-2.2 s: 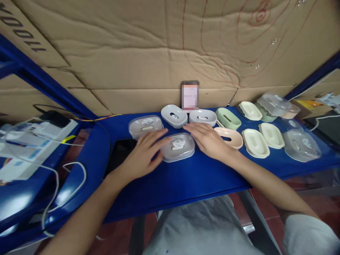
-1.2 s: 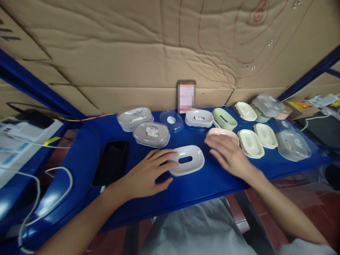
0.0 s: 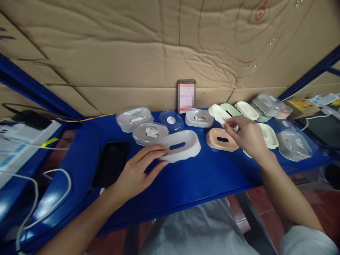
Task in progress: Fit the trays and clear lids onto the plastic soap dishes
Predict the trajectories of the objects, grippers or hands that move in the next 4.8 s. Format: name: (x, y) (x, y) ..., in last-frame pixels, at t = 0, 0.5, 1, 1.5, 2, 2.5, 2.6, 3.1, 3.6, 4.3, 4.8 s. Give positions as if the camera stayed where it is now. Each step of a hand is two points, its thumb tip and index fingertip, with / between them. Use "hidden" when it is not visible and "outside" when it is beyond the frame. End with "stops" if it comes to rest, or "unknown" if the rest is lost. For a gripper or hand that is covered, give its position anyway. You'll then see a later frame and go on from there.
gray soap dish: (179, 146) (184, 157) (182, 165) (180, 162) (171, 164) (176, 164) (175, 164) (174, 162) (182, 157) (165, 118) (165, 118)
clear lid with sticker: (172, 120) (172, 120) (172, 120) (167, 122) (183, 136) (175, 157) (175, 158) (173, 158) (182, 154) (166, 115) (166, 115)
cream tray: (222, 115) (183, 179) (183, 181) (180, 162) (170, 164) hidden hidden hidden hidden hidden hidden
gray soap dish: (199, 118) (199, 118) (199, 118) (199, 118) (199, 118) (199, 118) (199, 118) (199, 118) (199, 118) (202, 118) (181, 141)
left hand: (164, 162)/(169, 154) (173, 171)/(176, 164) (175, 185)/(176, 180) (172, 181)/(171, 178) (163, 179)/(164, 176) (168, 173)/(176, 155) (169, 174)/(176, 151) (170, 176)/(174, 148) (171, 169)/(173, 145) (160, 155)/(164, 138) (170, 170)/(180, 154)
right hand: (225, 125)/(224, 124) (198, 179)/(194, 173) (198, 178)/(186, 173) (179, 134)/(169, 124) (189, 154)/(186, 143) (197, 164)/(189, 151) (192, 173)/(181, 161) (193, 172)/(177, 167) (194, 170)/(183, 158) (196, 131)/(196, 120) (188, 147)/(179, 141)

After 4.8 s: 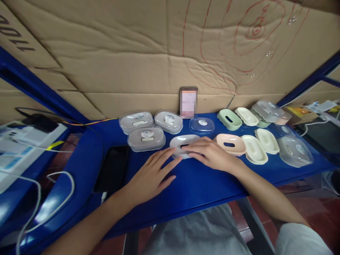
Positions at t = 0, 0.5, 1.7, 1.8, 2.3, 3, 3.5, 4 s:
gray soap dish: (184, 145) (174, 158) (178, 156) (178, 156) (180, 156) (180, 163) (179, 165) (179, 167)
clear lid with sticker: (202, 125) (202, 125) (202, 125) (202, 125) (201, 124) (180, 156) (179, 160) (179, 162)
cream tray: (247, 116) (246, 115) (183, 172) (183, 170) (179, 156) hidden hidden hidden
left hand: (173, 173)/(182, 158) (170, 171)/(177, 163) (179, 176)/(184, 163) (177, 175)/(184, 163) (172, 171)/(180, 166) (173, 175)/(172, 148) (172, 177)/(174, 147) (174, 179)/(176, 149)
right hand: (191, 151)/(181, 145) (248, 123)/(249, 118) (194, 169)/(187, 159) (196, 167)/(188, 159) (200, 142)/(197, 129) (188, 171)/(178, 151) (185, 177)/(174, 161) (186, 179)/(175, 164)

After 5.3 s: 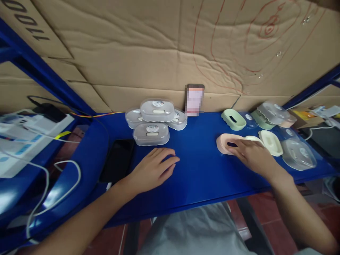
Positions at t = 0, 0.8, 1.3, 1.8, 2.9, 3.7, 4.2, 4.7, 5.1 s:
pink soap dish: (230, 144) (189, 151) (185, 143) (191, 155) (187, 156) (187, 159) (187, 159) (162, 118) (155, 101)
cream tray: (254, 140) (224, 146) (206, 154) (192, 168) (187, 156) hidden hidden hidden hidden
clear lid with sticker: (250, 120) (250, 120) (250, 120) (250, 120) (244, 123) (187, 155) (187, 155) (163, 113) (155, 95)
left hand: (172, 164)/(178, 161) (176, 165)/(180, 158) (173, 158)/(172, 155) (180, 167)/(185, 160) (173, 165)/(181, 163) (176, 170)/(179, 146) (175, 169)/(180, 148) (156, 151)/(150, 141) (159, 149)/(160, 138)
right hand: (229, 149)/(228, 141) (224, 157)/(220, 150) (210, 165)/(206, 151) (203, 174)/(198, 158) (239, 126)/(246, 120) (199, 171)/(192, 156) (198, 174)/(194, 159) (174, 133)/(167, 116) (166, 111)/(162, 92)

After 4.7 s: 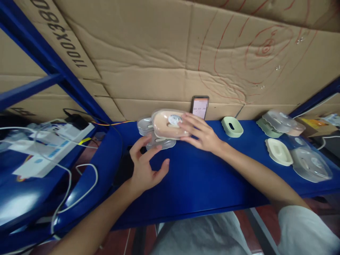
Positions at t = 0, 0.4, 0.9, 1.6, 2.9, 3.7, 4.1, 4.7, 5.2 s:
pink soap dish: (171, 125) (165, 111) stops
clear lid with sticker: (172, 121) (165, 105) stops
green soap dish: (232, 127) (232, 127) (232, 127) (231, 125) (190, 162) (192, 164) (193, 163) (192, 164) (195, 167)
cream tray: (279, 152) (279, 152) (277, 149) (196, 157) (192, 162) (194, 162) (195, 162) (194, 162) (197, 163)
clear lid with sticker: (298, 142) (298, 142) (298, 142) (298, 142) (298, 142) (293, 142) (278, 145) (221, 150) (196, 157)
gray soap dish with cream tray: (311, 165) (311, 165) (311, 165) (311, 165) (311, 165) (311, 165) (311, 165) (256, 153) (259, 151)
clear lid with sticker: (313, 162) (313, 162) (313, 162) (313, 162) (313, 162) (313, 162) (313, 162) (256, 149) (260, 148)
left hand: (165, 156)/(161, 146) (167, 154)/(169, 144) (179, 167)/(186, 163) (179, 171)/(189, 164) (179, 171)/(187, 163) (181, 174)/(189, 164) (181, 173)/(188, 164) (181, 174)/(188, 164) (184, 178)/(190, 157)
right hand: (181, 139)/(175, 124) (174, 120)/(171, 102) (261, 152)/(270, 145) (225, 132)/(230, 125) (246, 125)/(244, 125) (287, 141)/(295, 145) (274, 148)/(278, 148) (237, 144)/(234, 137) (210, 167)/(201, 155)

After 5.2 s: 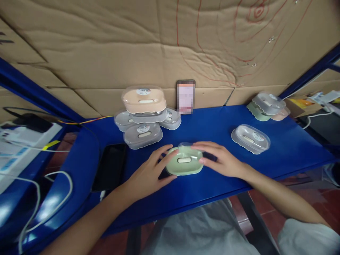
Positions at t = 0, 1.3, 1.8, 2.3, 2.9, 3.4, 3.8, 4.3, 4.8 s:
green soap dish: (184, 161) (210, 115) stops
clear lid with sticker: (185, 152) (210, 112) stops
gray soap dish with cream tray: (250, 140) (249, 139) (232, 135) (230, 140) (197, 152) stops
clear lid with sticker: (251, 137) (249, 135) (233, 132) (232, 137) (200, 135) stops
gray soap dish with cream tray: (269, 104) (269, 104) (268, 100) (243, 115) (244, 114) (249, 119) (255, 125) stops
clear lid with sticker: (271, 101) (271, 101) (269, 97) (245, 112) (251, 109) (273, 107) (278, 111) stops
clear lid with sticker: hidden hidden hidden (264, 106) (264, 106) (264, 106) (262, 107) (260, 107) (257, 108)
left hand: (173, 174)/(178, 152) (153, 165)/(158, 157) (200, 172)/(209, 155) (228, 162)/(227, 146) (183, 151)/(185, 146) (197, 165)/(200, 156) (195, 164)/(200, 158) stops
right hand: (200, 160)/(190, 149) (232, 130)/(233, 117) (259, 105)/(272, 95) (245, 113)/(247, 110) (232, 122)/(233, 117) (239, 119)/(234, 116) (259, 110)/(260, 105) (256, 114)/(264, 107) (253, 115)/(260, 107)

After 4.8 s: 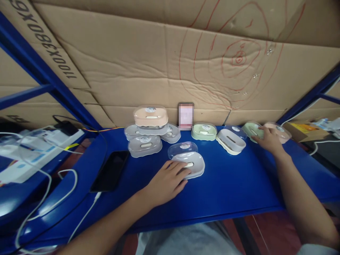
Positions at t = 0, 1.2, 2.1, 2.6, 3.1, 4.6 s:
gray soap dish with cream tray: (189, 165) (188, 161) (190, 157) stops
green soap dish with cream tray: (254, 132) (246, 135) (242, 133) (242, 137) stops
clear lid with sticker: (255, 129) (256, 132) (224, 126) stops
pink soap dish with cream tray: (279, 133) (279, 133) (279, 133) (270, 132) (254, 134) (253, 134)
clear lid with sticker: (280, 130) (280, 130) (280, 130) (272, 129) (267, 131) hidden
left hand: (185, 180)/(191, 173) (184, 168)/(189, 164) (189, 178)/(190, 177) stops
right hand: (252, 136)/(259, 128) (255, 131)/(256, 129) (240, 138)/(241, 133) (268, 135)/(280, 130) (262, 131)/(269, 129) (251, 138)/(249, 138)

